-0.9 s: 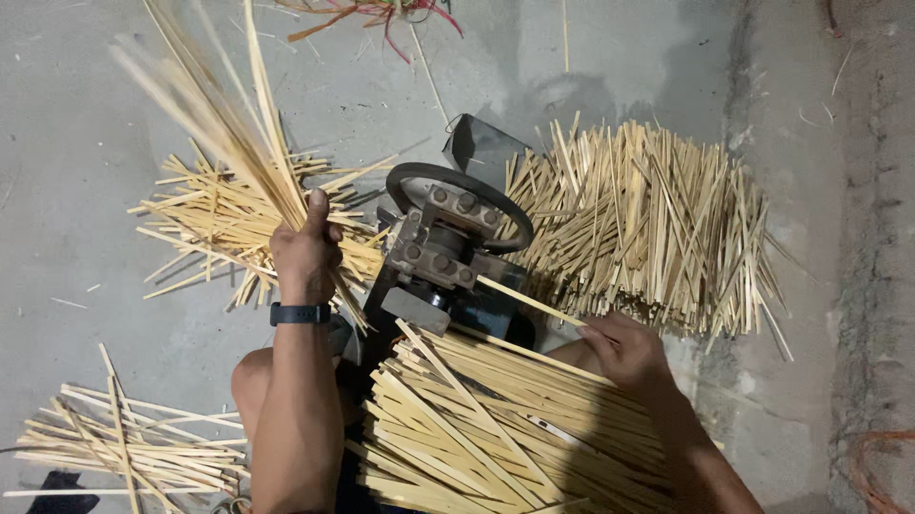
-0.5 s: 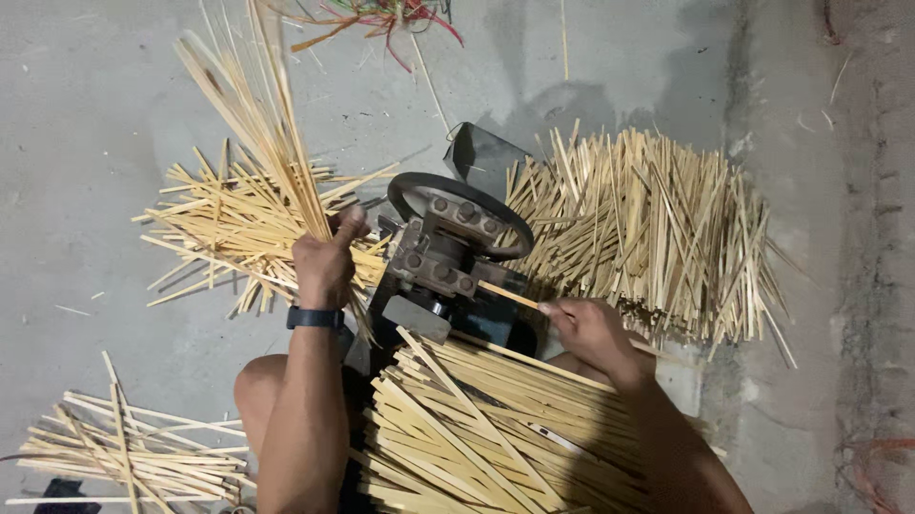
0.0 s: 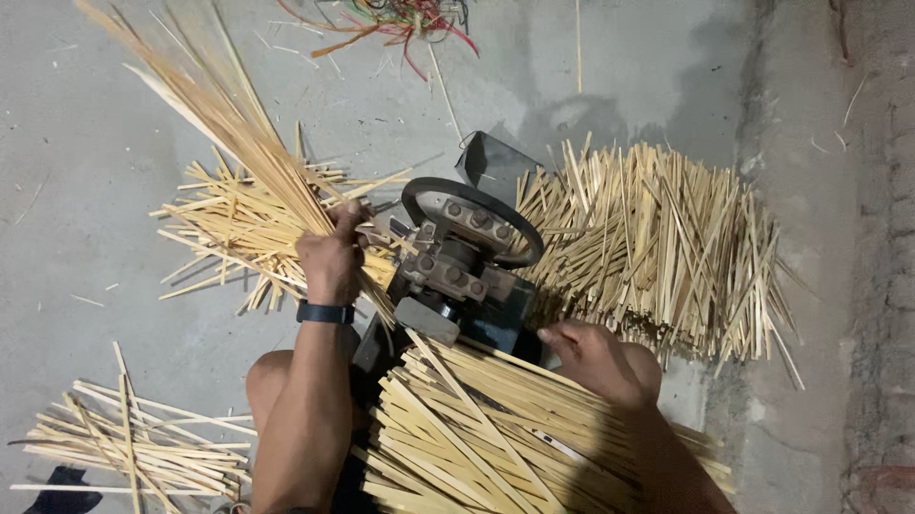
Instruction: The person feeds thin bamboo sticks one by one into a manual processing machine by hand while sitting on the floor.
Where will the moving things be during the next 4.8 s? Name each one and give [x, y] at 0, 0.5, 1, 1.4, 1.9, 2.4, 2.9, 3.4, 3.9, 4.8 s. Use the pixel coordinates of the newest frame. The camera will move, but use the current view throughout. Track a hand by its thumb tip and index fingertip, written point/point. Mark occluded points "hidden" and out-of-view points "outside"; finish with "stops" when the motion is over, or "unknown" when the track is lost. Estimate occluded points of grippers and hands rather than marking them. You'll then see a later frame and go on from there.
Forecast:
bundle of long thin bamboo strips: [262, 157] [658, 321] [289, 150] [322, 147] [296, 159] [241, 162] [253, 149] [676, 340] [270, 146] [394, 156]
thin flat bamboo stick: hidden hidden [656, 354] [530, 307] hidden hidden hidden hidden hidden hidden
left hand: [354, 203]/[362, 215] [506, 338]/[504, 334] [357, 208]/[357, 234] [374, 215]/[372, 239] [360, 204]/[370, 217] [319, 201]/[327, 215] [360, 204]/[367, 214] [521, 349]/[521, 349] [346, 204]/[351, 237] [416, 249]/[421, 254]
right hand: [545, 339]/[547, 346] [552, 328]/[561, 297] [606, 325]/[604, 332] [559, 313]/[564, 317] [563, 383]/[562, 378] [585, 336]/[575, 334] [547, 327]/[554, 336] [528, 337]/[545, 314] [598, 346]/[593, 348] [553, 346]/[552, 313]

